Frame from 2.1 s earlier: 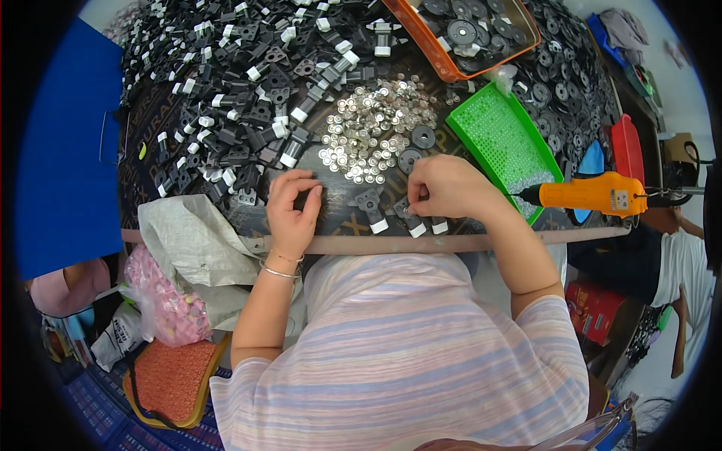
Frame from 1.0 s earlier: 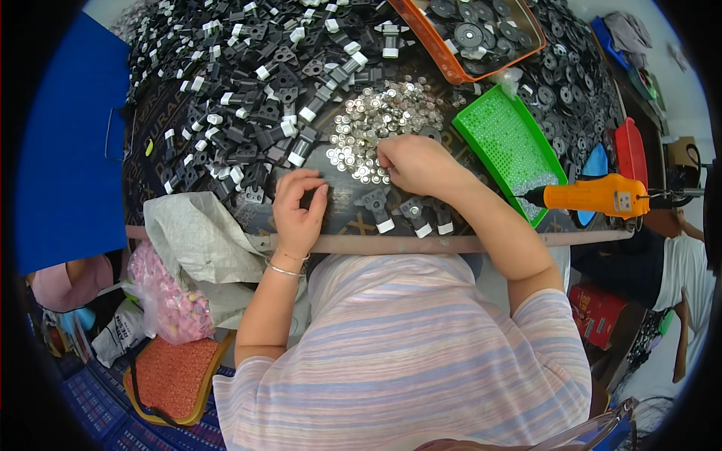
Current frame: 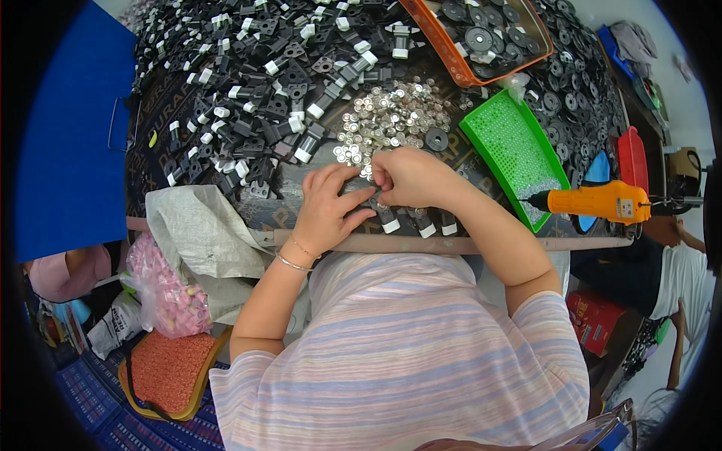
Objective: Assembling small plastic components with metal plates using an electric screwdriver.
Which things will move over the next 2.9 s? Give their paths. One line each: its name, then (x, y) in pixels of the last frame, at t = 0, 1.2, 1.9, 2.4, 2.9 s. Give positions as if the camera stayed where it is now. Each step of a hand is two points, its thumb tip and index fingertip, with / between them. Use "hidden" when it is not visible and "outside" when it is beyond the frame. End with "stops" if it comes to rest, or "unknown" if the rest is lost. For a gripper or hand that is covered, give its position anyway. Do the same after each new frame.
left hand: (371, 215)/(369, 193) (360, 207)/(354, 191) (354, 200)/(348, 189) stops

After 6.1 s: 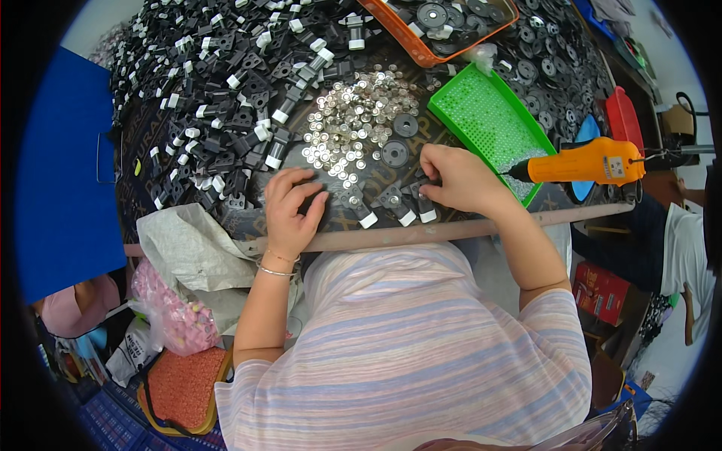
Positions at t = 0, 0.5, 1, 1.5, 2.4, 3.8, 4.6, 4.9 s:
black plastic disc: (395, 153) (395, 153) (395, 154) (424, 192) (424, 192) hidden (423, 194) (423, 194)
black plastic disc: (405, 125) (405, 125) (405, 125) (405, 125) (405, 125) (393, 199) stops
right hand: (426, 192)/(435, 173) (427, 191)/(436, 173) (404, 169)/(395, 140) (416, 210)/(431, 180) (421, 213)/(426, 175) (401, 220)/(404, 217) (389, 141)/(386, 127) (345, 106)/(342, 94)

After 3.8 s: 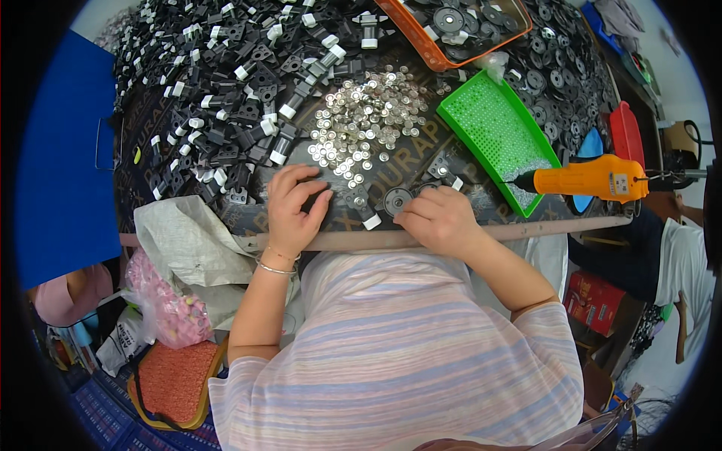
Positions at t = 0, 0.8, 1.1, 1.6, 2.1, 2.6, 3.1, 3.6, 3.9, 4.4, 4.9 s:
black plastic disc: hidden hidden hidden hidden hidden hidden hidden hidden hidden (376, 198) (350, 196)
right hand: (404, 222)/(408, 220) (397, 142)/(394, 128) (354, 104)/(352, 93) (404, 27)/(406, 22) (405, 30)/(415, 9) (522, 307)/(503, 297) (520, 87)/(530, 68) (564, 94)/(570, 90) (579, 233)/(583, 216) (382, 210)/(369, 177) (356, 215)/(348, 175)

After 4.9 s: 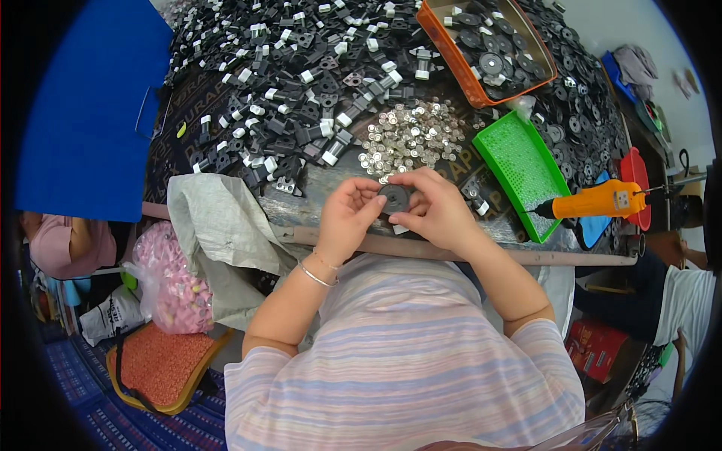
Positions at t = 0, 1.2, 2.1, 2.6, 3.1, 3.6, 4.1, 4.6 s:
left hand: (381, 198)/(379, 188) (374, 209)/(375, 194) (378, 212)/(375, 190) (368, 215)/(363, 200) (362, 210)/(359, 198) (367, 215)/(364, 204) (363, 216)/(361, 206) unknown
right hand: (395, 220)/(393, 183) (397, 220)/(401, 189) (484, 304)/(466, 263) (577, 147)/(579, 139) (573, 129)/(575, 128) (566, 299)/(562, 300) (470, 183)/(470, 178) (476, 198)/(471, 176)

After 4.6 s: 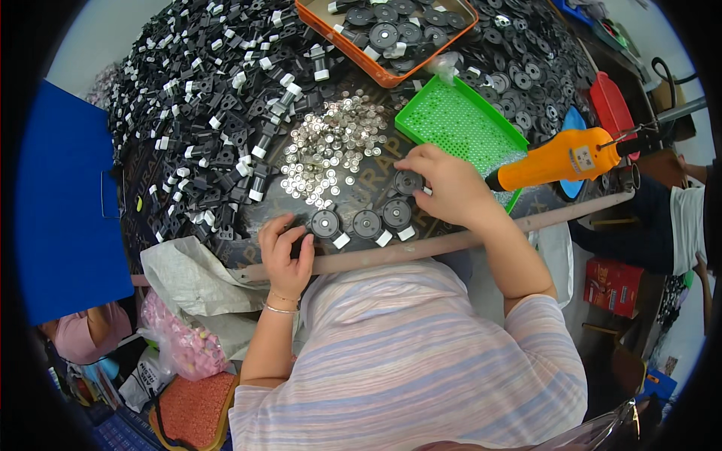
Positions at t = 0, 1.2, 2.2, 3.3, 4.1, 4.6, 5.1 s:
orange electric screwdriver: (558, 159) (558, 159) (528, 114) (514, 155) (539, 120) (526, 112) (525, 111)
black plastic disc: (408, 182) (417, 174) (423, 179) stops
right hand: (417, 188)/(405, 165) (529, 259)/(596, 264) (485, 105)/(500, 94) (450, 163)/(462, 146) (495, 115)/(506, 102) (481, 109)/(494, 95) (481, 110)/(493, 96)

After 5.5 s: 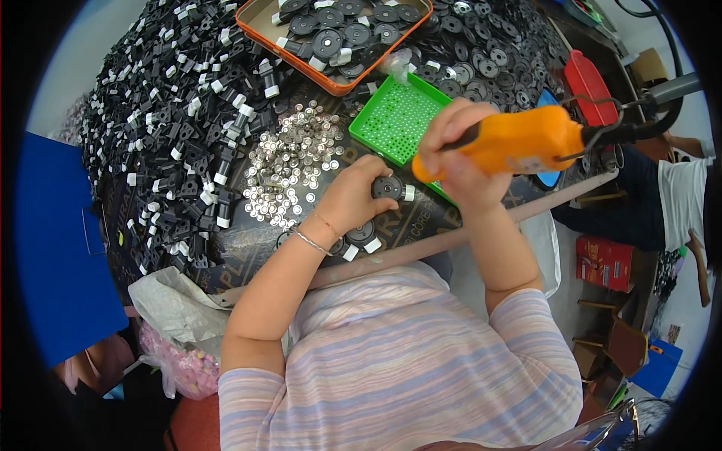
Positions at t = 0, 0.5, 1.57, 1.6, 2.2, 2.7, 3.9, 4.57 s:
orange electric screwdriver: (500, 144) (454, 149) (492, 100) (492, 99) (458, 159) (525, 137) (502, 113) (507, 179)
left hand: (393, 207)/(388, 175) (395, 205)/(397, 171) (391, 207)/(386, 176) (391, 207)/(386, 176) (396, 205)/(392, 175) (392, 206)/(387, 175) (392, 196)/(387, 164) (369, 246)/(350, 210)
right hand: (435, 161)/(447, 132) (383, 175)/(394, 154) (445, 103)/(458, 86) (444, 102)/(457, 86) (392, 186)/(402, 160) (460, 151)/(471, 122) (458, 112)/(469, 97) (443, 194)/(454, 163)

